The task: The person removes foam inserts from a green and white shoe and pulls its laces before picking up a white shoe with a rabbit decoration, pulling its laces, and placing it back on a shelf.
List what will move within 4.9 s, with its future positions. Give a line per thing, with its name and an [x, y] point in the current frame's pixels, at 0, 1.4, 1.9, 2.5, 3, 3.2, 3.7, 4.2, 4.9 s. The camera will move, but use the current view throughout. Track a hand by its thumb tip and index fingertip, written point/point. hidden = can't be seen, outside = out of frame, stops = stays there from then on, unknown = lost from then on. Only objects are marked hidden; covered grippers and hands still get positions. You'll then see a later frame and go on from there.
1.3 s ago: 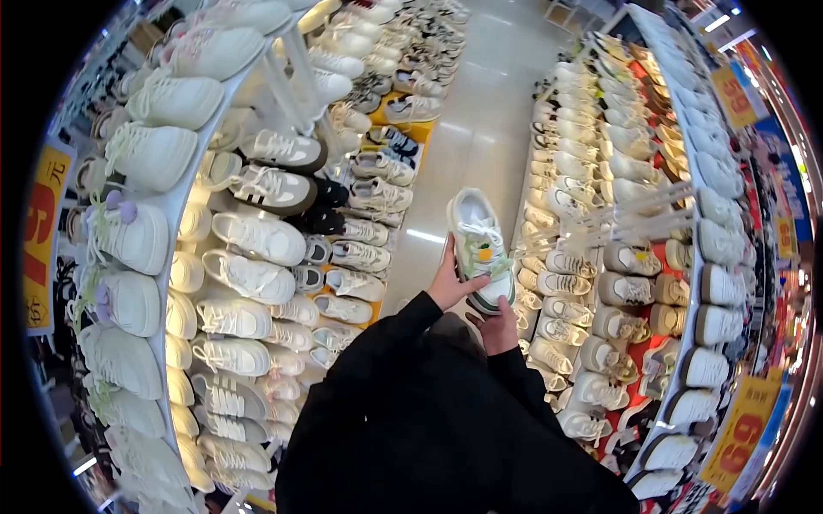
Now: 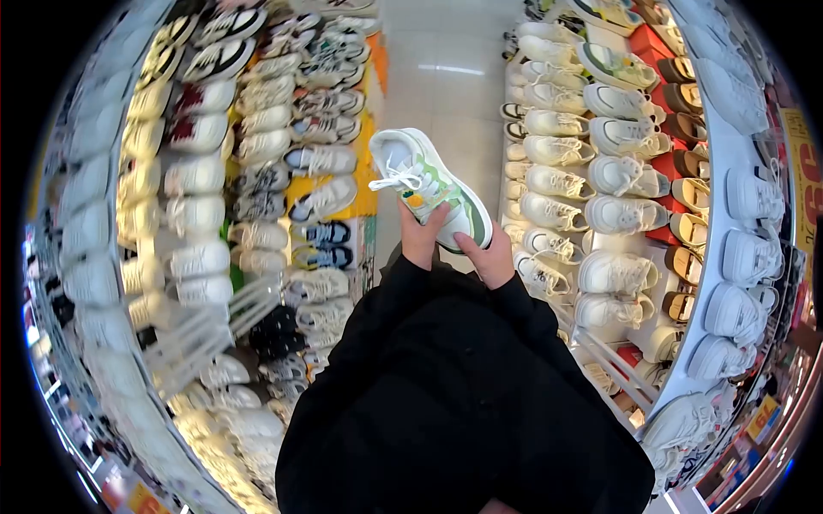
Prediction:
green and white sneaker: [431, 190] outside outside hidden outside outside outside hidden outside
left hand: [445, 206]/[418, 180] outside outside outside outside outside outside unknown
right hand: [458, 236]/[466, 217] outside outside unknown

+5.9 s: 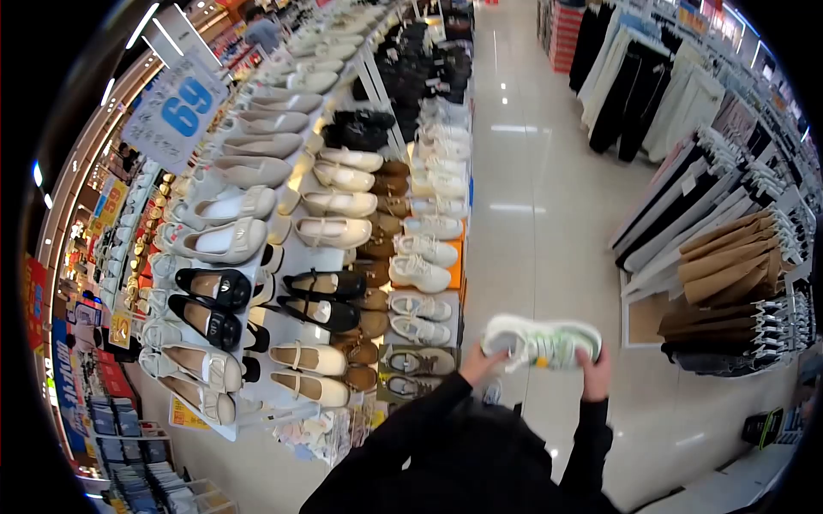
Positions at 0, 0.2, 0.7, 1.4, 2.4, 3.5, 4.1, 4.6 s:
green and white sneaker: [541, 344] [518, 295] [510, 217] [518, 122] [545, 105] [528, 50] [503, 30] [485, 22]
left hand: [504, 349]/[501, 338] [478, 315]/[480, 312] [482, 216]/[478, 212] [505, 119]/[494, 113] [472, 73]/[471, 75] [473, 52]/[473, 56] [471, 49]/[470, 52] [474, 38]/[475, 42]
right hand: [579, 349]/[588, 336] [551, 295]/[558, 278] [535, 217]/[544, 220] [540, 131]/[544, 132] [545, 103]/[550, 114] [522, 50]/[528, 57] [503, 27]/[505, 33] [487, 21]/[490, 25]

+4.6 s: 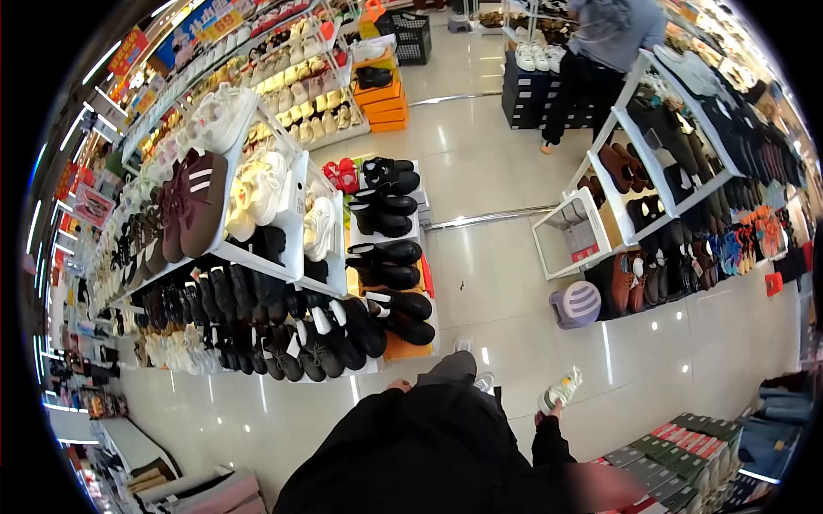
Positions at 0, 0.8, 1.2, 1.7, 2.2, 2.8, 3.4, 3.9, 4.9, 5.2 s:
green and white sneaker: [561, 391] [548, 234] [474, 121] [420, 70] [381, 53] [338, 61] [328, 67] [292, 77] [241, 127] [236, 129]
left hand: [410, 386]/[409, 385] [462, 213]/[458, 210] [459, 126]/[453, 129] [403, 73]/[411, 72] [371, 51]/[368, 57] [332, 73]/[331, 72] [331, 74]/[329, 77] [282, 93]/[285, 90] [248, 126]/[247, 128] [240, 127]/[239, 129]
right hand: [559, 398]/[549, 402] [551, 247]/[556, 258] [495, 128]/[499, 126] [441, 67]/[447, 69] [399, 53]/[401, 53] [350, 45]/[342, 51] [323, 55]/[321, 63] [297, 56]/[296, 62] [230, 105]/[230, 108] [224, 114]/[225, 117]

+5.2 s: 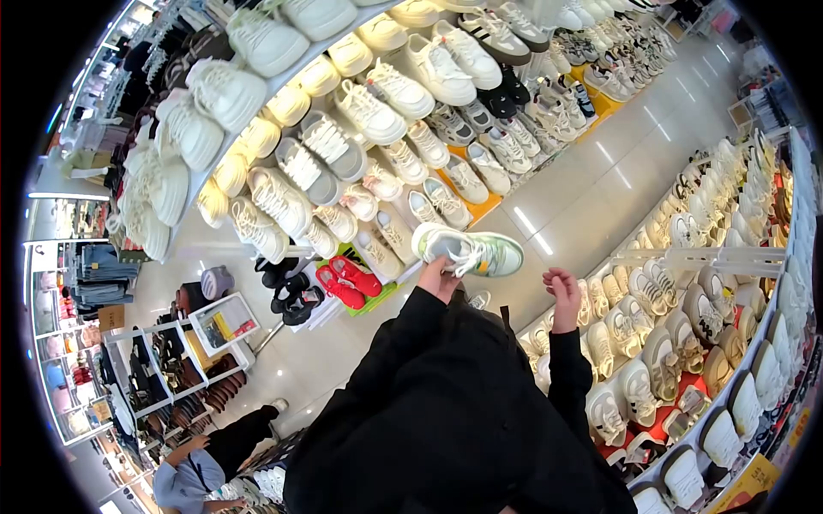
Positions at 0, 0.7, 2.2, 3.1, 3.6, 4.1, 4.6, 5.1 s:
green and white sneaker: [468, 252] [625, 198] [702, 121] [725, 97] [761, 148] [760, 163] stops
white sneaker with rabbit decoration: hidden hidden [760, 179] [760, 179] [760, 179] [760, 179] [763, 182] [757, 127]
left hand: [445, 259]/[451, 255] [570, 113]/[597, 129] [700, 93]/[705, 111] [729, 82]/[732, 92] [742, 91]/[745, 96] [741, 101]/[742, 104] [734, 94]/[734, 99] [738, 94]/[737, 102]
right hand: [555, 277]/[552, 270] [659, 217]/[658, 206] [726, 132]/[728, 136] [742, 113]/[739, 114] [761, 130]/[758, 131] [755, 143]/[753, 145] [758, 171]/[752, 174] [760, 131]/[758, 139]

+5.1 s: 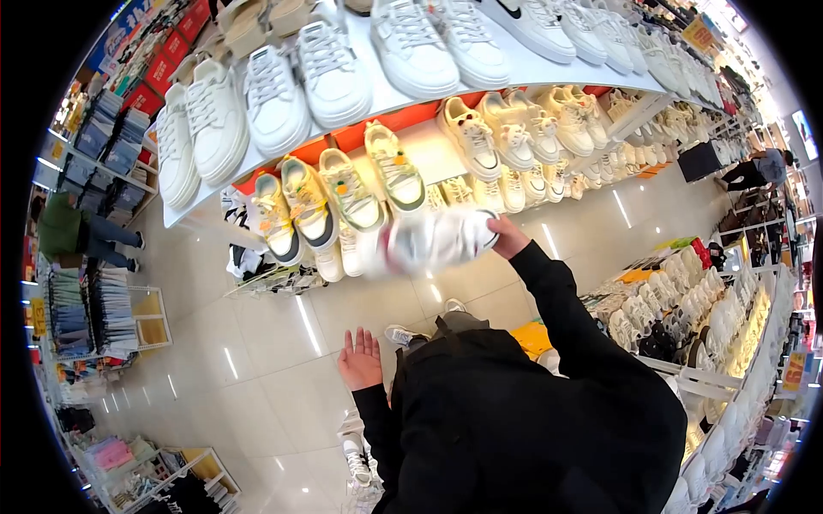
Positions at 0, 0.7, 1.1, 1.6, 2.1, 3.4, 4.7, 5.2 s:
white sneaker with rabbit decoration: [431, 242] [417, 318] [294, 371] [224, 418] [172, 419] [112, 355] [92, 194] [100, 166]
left hand: [342, 348]/[348, 330] [441, 339]/[393, 321] [320, 374]/[286, 373] [261, 421]/[235, 421] [197, 419]/[187, 429] [110, 354]/[118, 342] [91, 202]/[93, 186] [93, 172]/[105, 156]
right hand: [487, 220]/[466, 214] [404, 281]/[398, 282] [327, 375]/[310, 349] [248, 432]/[226, 426] [188, 416]/[178, 415] [110, 341]/[111, 338] [98, 191]/[100, 190] [112, 138]/[121, 127]

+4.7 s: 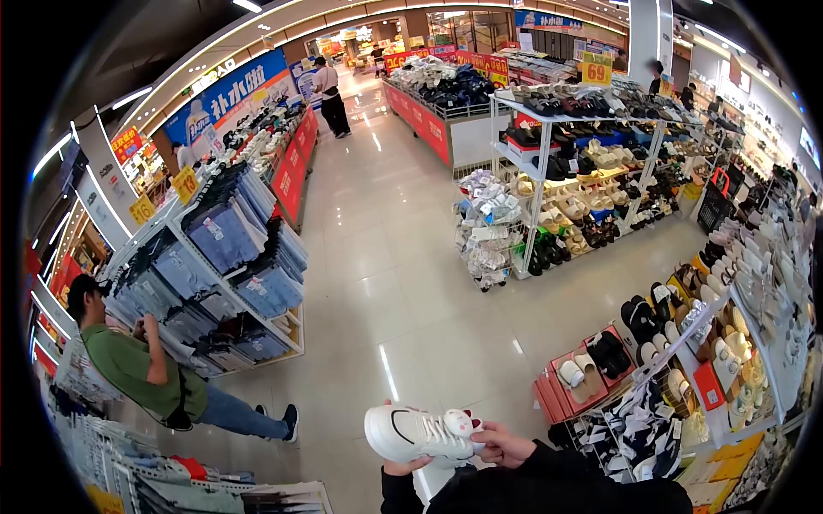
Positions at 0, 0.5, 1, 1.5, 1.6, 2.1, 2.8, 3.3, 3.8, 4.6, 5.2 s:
white sneaker with rabbit decoration: [422, 434] [374, 348] [485, 237] [566, 201] [575, 198] [622, 183] [662, 170] [683, 169] [689, 156] [694, 160] [703, 158]
white foam shoe insert: hidden [460, 292] [495, 233] [572, 201] [585, 199] [635, 191] [673, 173] [691, 179] [698, 164] [701, 167] [707, 163]
left hand: [434, 457]/[386, 402] [346, 352]/[370, 321] [467, 233]/[492, 229] [555, 207]/[562, 210] [566, 203]/[573, 207] [615, 181]/[624, 195] [661, 164]/[668, 177] [676, 167]/[686, 174] [686, 154]/[692, 164] [691, 160]/[696, 167] [701, 155]/[703, 164]
right hand: [473, 436]/[470, 432] [474, 306]/[487, 287] [507, 240]/[505, 241] [577, 211]/[577, 208] [579, 206]/[579, 206] [611, 177]/[617, 180] [664, 178]/[665, 182] [699, 179]/[697, 181] [693, 160]/[694, 159] [695, 155]/[693, 157] [710, 163]/[710, 163]

